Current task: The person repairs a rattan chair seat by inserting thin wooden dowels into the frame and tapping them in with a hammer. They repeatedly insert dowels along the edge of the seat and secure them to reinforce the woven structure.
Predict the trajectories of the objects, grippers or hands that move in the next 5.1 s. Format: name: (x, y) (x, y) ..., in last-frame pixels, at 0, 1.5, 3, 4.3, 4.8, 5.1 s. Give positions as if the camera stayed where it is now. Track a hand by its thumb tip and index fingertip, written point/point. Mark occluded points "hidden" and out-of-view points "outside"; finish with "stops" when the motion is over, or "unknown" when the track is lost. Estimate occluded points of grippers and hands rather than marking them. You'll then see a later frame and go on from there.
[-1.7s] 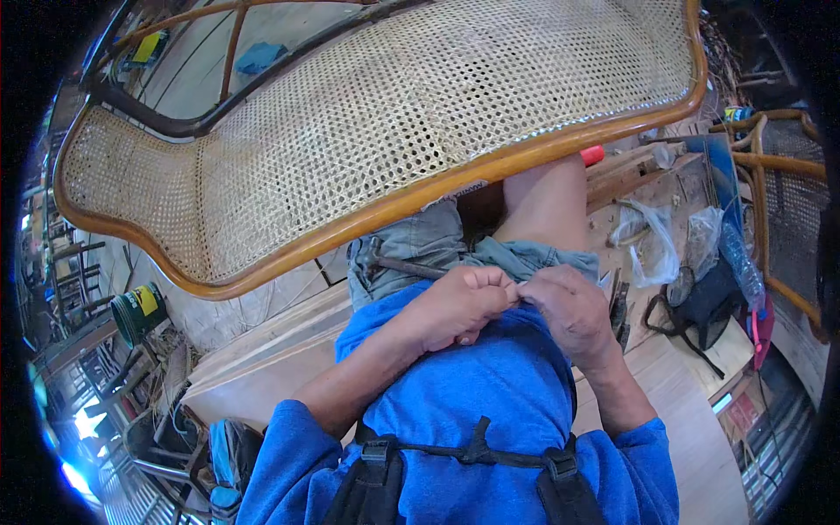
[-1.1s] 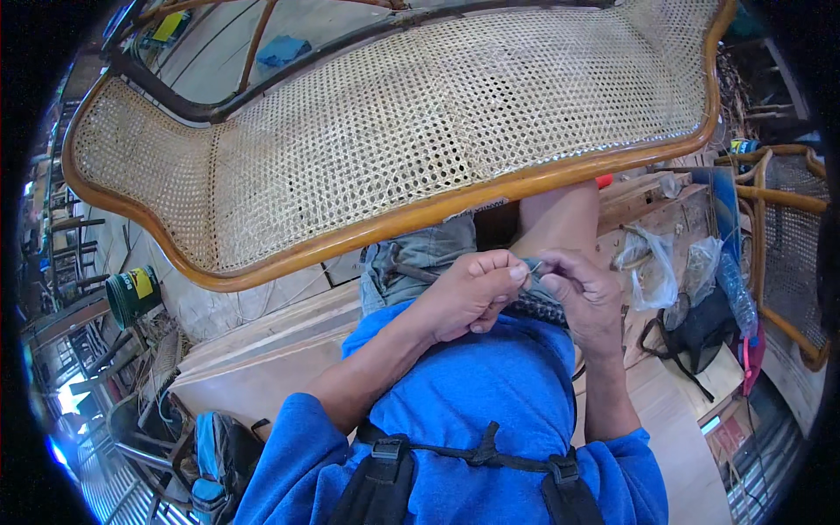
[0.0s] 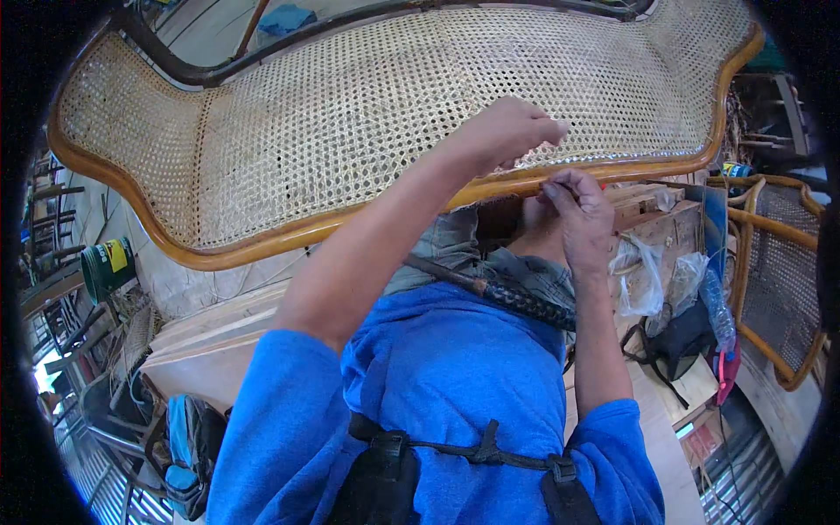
hammer with black wrapped grip: (472, 283) (472, 283) (472, 283) (472, 283) (570, 258) (569, 240)
short thin wooden dowel: (546, 182) (530, 152) (539, 153) (555, 162) (541, 162) hidden
left hand: (565, 129)/(546, 149) (533, 138)/(533, 136) (558, 161)/(556, 157) (548, 163)/(547, 154) (539, 163)/(541, 156) (539, 167)/(539, 158)
right hand: (549, 185)/(549, 177) (527, 169)/(524, 159) (531, 173)/(528, 165) (494, 239)/(496, 219) (567, 287)/(565, 284) (565, 258)/(568, 258)

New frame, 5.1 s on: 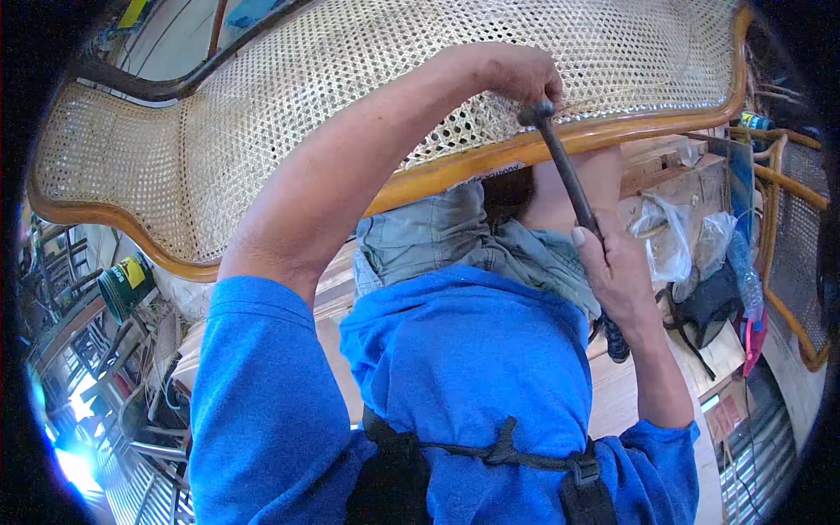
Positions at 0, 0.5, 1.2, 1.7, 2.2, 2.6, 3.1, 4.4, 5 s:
hammer with black wrapped grip: (585, 220) (580, 214) (580, 218) (573, 215) (474, 271) (485, 260) stops
black metal scissors: hidden hidden hidden hidden hidden hidden hidden (606, 305) (626, 296)
long thin rattan strip: hidden hidden hidden hidden hidden (481, 166) (521, 183) (635, 243) (636, 252)
left hand: (547, 126)/(545, 116) (544, 123)/(540, 111) (551, 123)/(546, 116) (552, 124)/(544, 114) (370, 39)/(430, 54) (425, 111)/(529, 127) (499, 144)/(547, 173) (643, 232)/(635, 236) (639, 251)/(632, 251)
right hand: (583, 233)/(587, 231) (573, 225)/(582, 231) (564, 226)/(576, 223) (564, 222)/(574, 226) (493, 279)/(505, 254) (560, 179)/(556, 161) (532, 174)/(531, 165) (606, 299)/(613, 285) (635, 271)/(622, 269)

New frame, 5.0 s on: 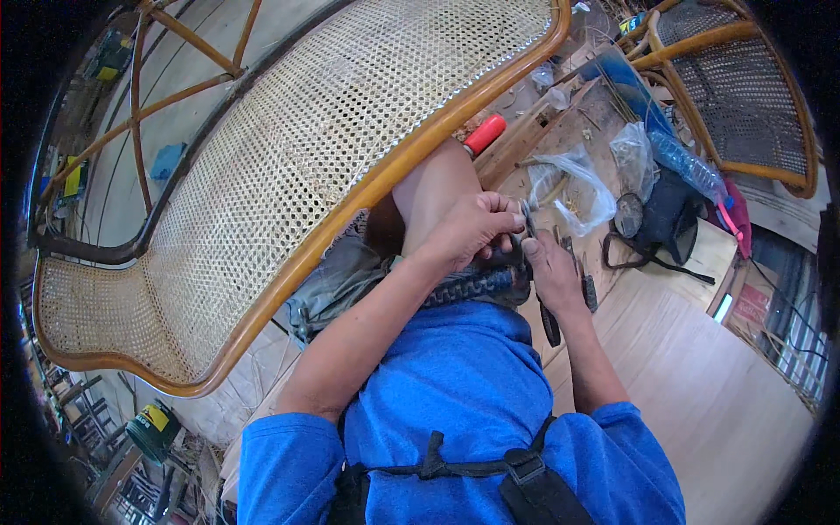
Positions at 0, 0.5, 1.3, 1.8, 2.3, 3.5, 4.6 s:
black metal scissors: (537, 265) (541, 272) (550, 300) stops
long thin rattan strip: (522, 220) (519, 230) (521, 216) (515, 215) (509, 210) (376, 170) (361, 176)
left hand: (523, 217)/(519, 222) (518, 228)/(514, 231) (514, 219)/(514, 219) (507, 212)/(509, 223) (504, 206)/(507, 212) (451, 248)/(445, 254) (441, 257)/(444, 251)
right hand: (527, 238)/(530, 243) (531, 244)/(531, 257) (532, 219)/(525, 209) (525, 209)/(521, 209) (519, 214)/(516, 207) (377, 169)/(377, 164) (364, 174)/(358, 168)

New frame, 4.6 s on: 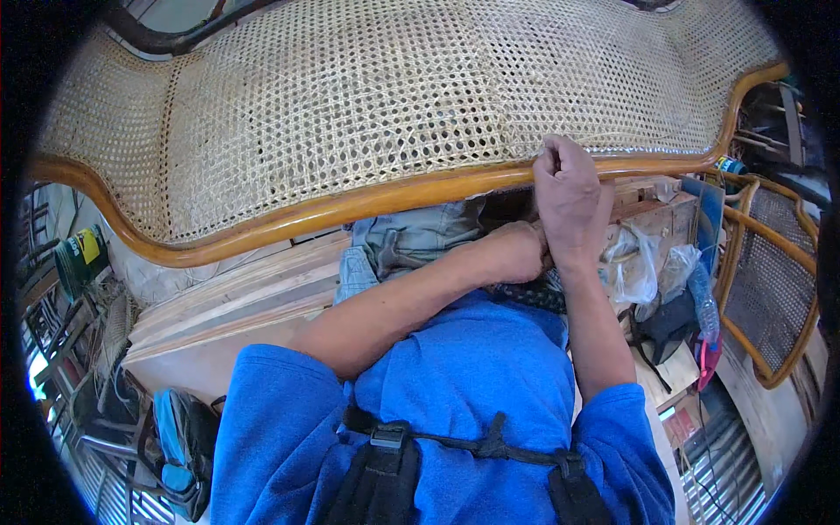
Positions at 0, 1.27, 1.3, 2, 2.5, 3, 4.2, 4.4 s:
long thin rattan strip: (547, 152) (543, 157) (544, 157) (623, 212) (622, 208) (628, 205) (649, 192) (639, 180)
left hand: (542, 261)/(540, 254) (559, 258)/(552, 256) (559, 258)/(551, 257) (561, 259)/(551, 256) (554, 264)/(550, 257) (561, 262)/(551, 257) (519, 138)/(504, 139) (514, 140)/(500, 142)

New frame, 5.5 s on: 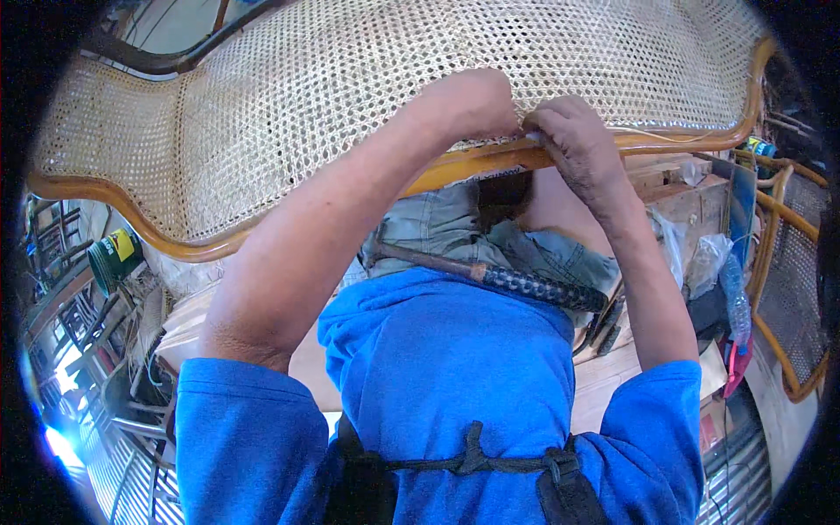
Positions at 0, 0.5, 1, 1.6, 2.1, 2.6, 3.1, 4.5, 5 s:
long thin rattan strip: (643, 134) (629, 147) (627, 145) (619, 152) (615, 142) (613, 138) stops
left hand: (503, 123)/(484, 119) (509, 125)/(495, 118) (510, 125)/(502, 118) (509, 126)/(498, 124) (516, 129)/(503, 129) stops
right hand: (539, 135)/(534, 122) (545, 136)/(538, 128) (544, 135)/(538, 128) (553, 144)/(547, 134) stops

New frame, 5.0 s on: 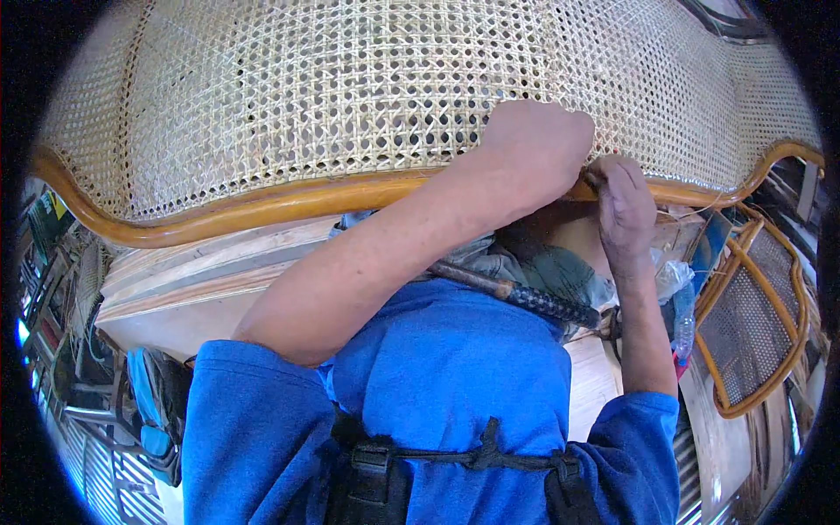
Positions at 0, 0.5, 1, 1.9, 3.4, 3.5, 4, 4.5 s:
hammer with black wrapped grip: (500, 290) (500, 290) (500, 290) (499, 295) (639, 274) (643, 272) (622, 275) (511, 292)
long thin rattan strip: (669, 215) (671, 216) (682, 215) (680, 200) stops
left hand: (572, 150)/(559, 144) (573, 150)/(557, 140) (569, 155)/(549, 143) (506, 85)/(474, 108) (377, 146)/(377, 168) (380, 146)/(378, 165) (562, 206)/(549, 166) (468, 224)/(484, 176)
right hand: (602, 178)/(596, 164) (606, 175)/(593, 155) (612, 176)/(614, 165) (511, 316)/(523, 292) (612, 297)/(623, 283) (609, 298)/(623, 282) (592, 295)/(601, 284) (527, 292)/(542, 264)

